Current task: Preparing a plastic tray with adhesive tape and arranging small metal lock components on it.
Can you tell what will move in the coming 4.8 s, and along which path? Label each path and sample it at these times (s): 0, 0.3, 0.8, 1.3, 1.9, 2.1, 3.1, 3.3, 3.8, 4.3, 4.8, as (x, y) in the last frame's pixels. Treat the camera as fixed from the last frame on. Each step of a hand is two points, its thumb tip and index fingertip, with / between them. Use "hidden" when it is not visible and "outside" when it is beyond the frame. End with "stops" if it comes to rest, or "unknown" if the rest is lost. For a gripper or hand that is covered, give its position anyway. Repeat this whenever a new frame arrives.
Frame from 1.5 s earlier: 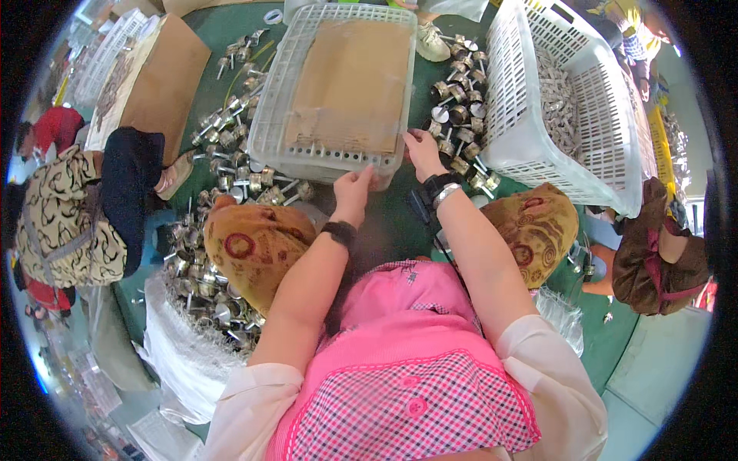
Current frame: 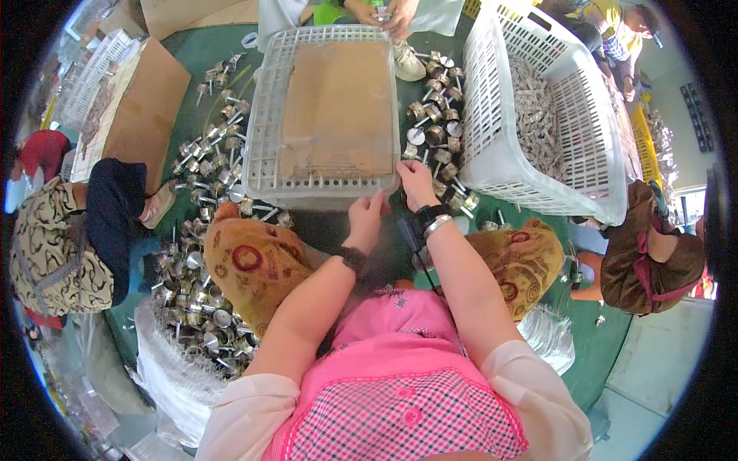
right hand: (397, 162)/(396, 163) (393, 158)/(394, 157) (395, 162)/(396, 165) (400, 166)/(399, 165) (388, 149)/(399, 124) (393, 168)/(397, 159) (396, 164)/(392, 140) (395, 165)/(392, 143) (394, 165)/(396, 143) (393, 165)/(394, 143) (442, 128)/(432, 109)

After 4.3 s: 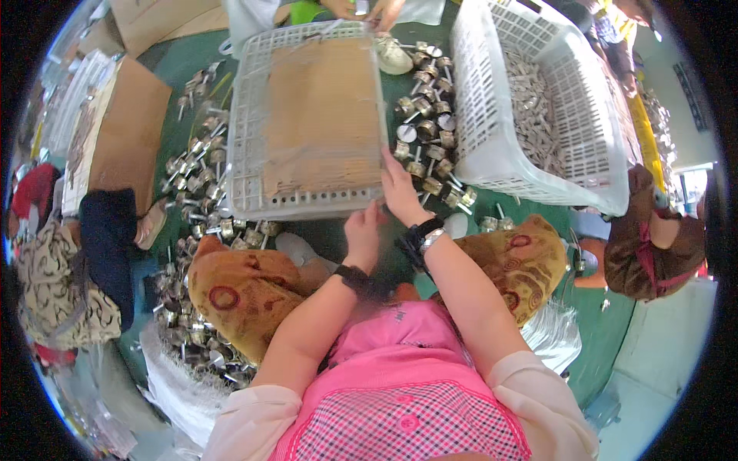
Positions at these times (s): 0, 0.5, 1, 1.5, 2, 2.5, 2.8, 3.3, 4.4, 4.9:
strip of clear adhesive tape: (374, 109) (380, 111) (355, 123) (374, 114) (371, 108) (371, 103) (374, 109) (365, 124) (381, 105) (365, 106)
first handful of flat metal lock plates: hidden hidden hidden hidden (517, 58) (286, 124) stops
second handful of flat metal lock plates: hidden hidden hidden hidden hidden hidden hidden hidden (338, 75) (291, 117)
left hand: (372, 204)/(379, 214) (366, 203)/(370, 216) (351, 227)/(359, 238) (367, 221)/(376, 234) (371, 209)/(374, 219) (383, 203)/(387, 217) (379, 210)/(382, 224) (361, 228)/(368, 235) (388, 203)/(391, 217) (385, 201)/(390, 218)
right hand: (384, 172)/(384, 149) (434, 134)/(421, 112) (500, 143)/(491, 114) (495, 165)/(487, 151) (520, 79)/(516, 56) (301, 121)/(292, 99) (513, 40)/(512, 31) (479, 165)/(474, 149) (362, 82)/(351, 74) (308, 103)/(297, 92)

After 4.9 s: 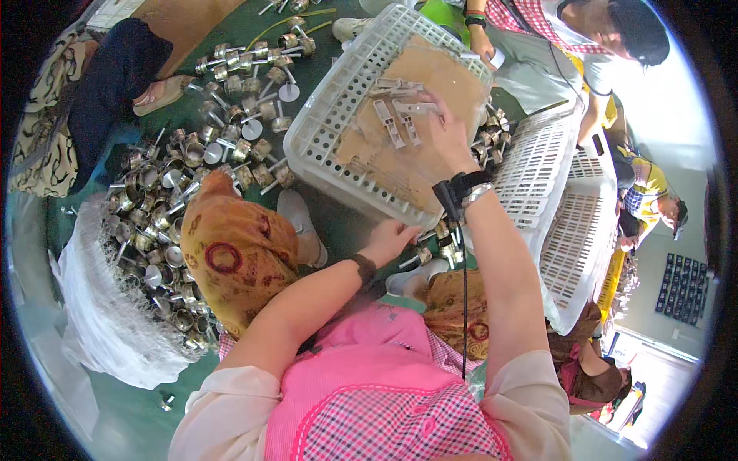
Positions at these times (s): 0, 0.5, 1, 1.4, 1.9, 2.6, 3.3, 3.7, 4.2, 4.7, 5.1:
strip of clear adhesive tape: (457, 144) hidden hidden hidden (462, 144) (459, 154) (450, 165) stops
second handful of flat metal lock plates: (413, 113) (397, 116) hidden hidden hidden hidden hidden hidden hidden hidden hidden
flat slotted metal lock plate: hidden hidden hidden hidden hidden (463, 213) (459, 218) (447, 201) (441, 199) stops
left hand: (418, 228)/(410, 243) (427, 232)/(419, 241) (437, 240)/(433, 242) (438, 240)/(436, 228) (422, 233)/(415, 242) (412, 224)/(406, 234) (411, 228)/(409, 238) stops
right hand: (430, 112)/(427, 94) (367, 68)/(369, 60) (316, 57)/(325, 52) (322, 71)/(322, 62) (430, 165)/(438, 152) (469, 221)/(468, 219) (474, 231)/(466, 229) (463, 215)/(454, 213) (457, 210)/(451, 211) (456, 211)/(453, 218) (455, 211)/(450, 219)

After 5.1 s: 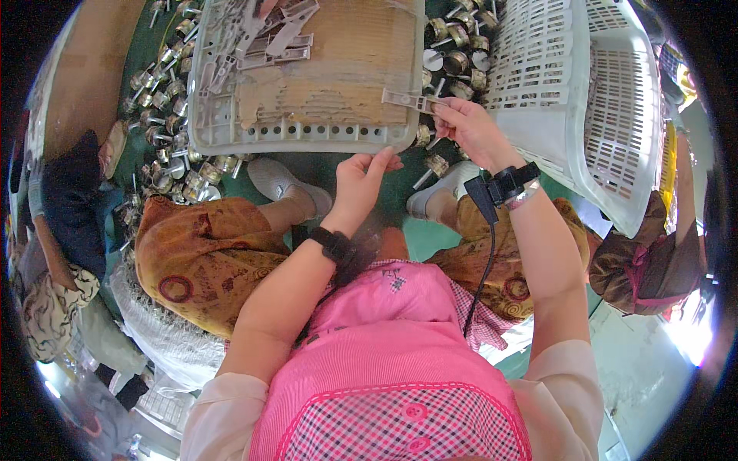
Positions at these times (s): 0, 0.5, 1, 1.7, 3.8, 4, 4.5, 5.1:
strip of clear adhesive tape: (404, 52) (404, 50) (405, 47) (404, 49) (410, 51) (398, 44) (407, 26) (402, 17)
flat slotted metal lock plate: (409, 100) (410, 100) (409, 101) (408, 102) (421, 92) (417, 84) stops
right hand: (437, 106)/(436, 117) (439, 105)/(435, 114) (437, 105)/(431, 114) (434, 108)/(428, 112) (447, 103)/(444, 114) (441, 96)/(427, 102) (445, 97)/(430, 101) (437, 95)/(423, 100)

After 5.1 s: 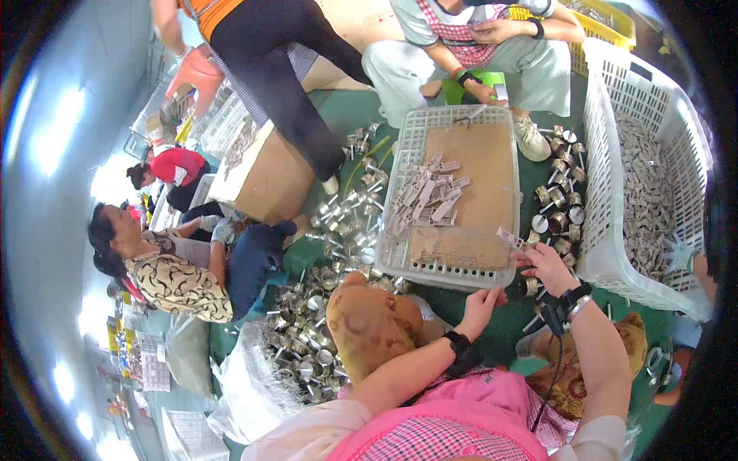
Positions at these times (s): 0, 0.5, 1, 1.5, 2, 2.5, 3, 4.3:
strip of clear adhesive tape: (507, 194) (508, 196) (502, 196) (503, 201) (505, 217) (509, 220) (509, 220) (512, 187)
flat slotted metal lock plate: (513, 240) (508, 241) (512, 243) (516, 238) (528, 234) (521, 239) (517, 251) hidden
left hand: (500, 288)/(502, 298) (494, 287)/(497, 296) (490, 285)/(491, 294) (488, 282)/(493, 292) (494, 286)/(499, 296) (499, 287)/(505, 297) (499, 288)/(505, 299) (503, 272)/(507, 283)
right hand: (528, 247)/(521, 252) (524, 250)/(518, 255) (528, 251)/(525, 255) (530, 244)/(524, 247) (536, 242)/(529, 250) (534, 249)/(528, 253) (532, 254)/(531, 262) (653, 228)/(646, 234)

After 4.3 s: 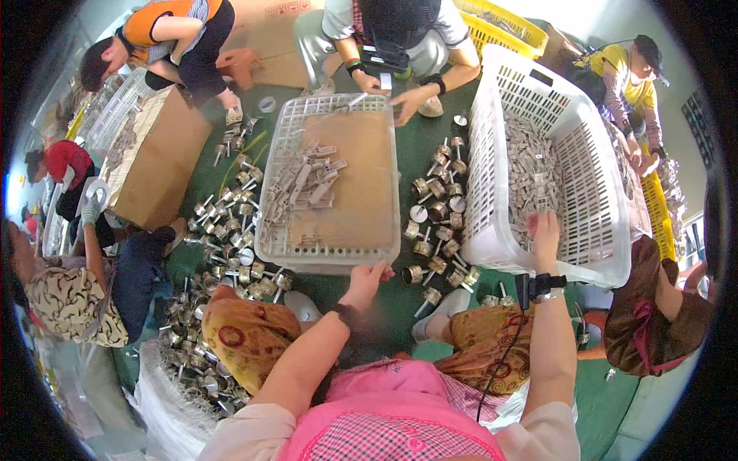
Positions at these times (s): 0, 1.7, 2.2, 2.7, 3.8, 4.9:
strip of clear adhesive tape: (387, 179) hidden (383, 124) (375, 98) (372, 83) (358, 65)
orange plastic stool: hidden (371, 373) (348, 337) (361, 283) hidden hidden
left hand: (385, 262)/(390, 272) (412, 136)/(413, 136) (379, 136)/(376, 153) (371, 122)/(375, 136) (380, 108)/(385, 125) (347, 99)/(352, 115)
right hand: (542, 209)/(534, 215) (349, 375)/(345, 379) (321, 321)/(318, 326) (412, 214)/(414, 213) (503, 156)/(510, 154) (321, 182)/(313, 175)

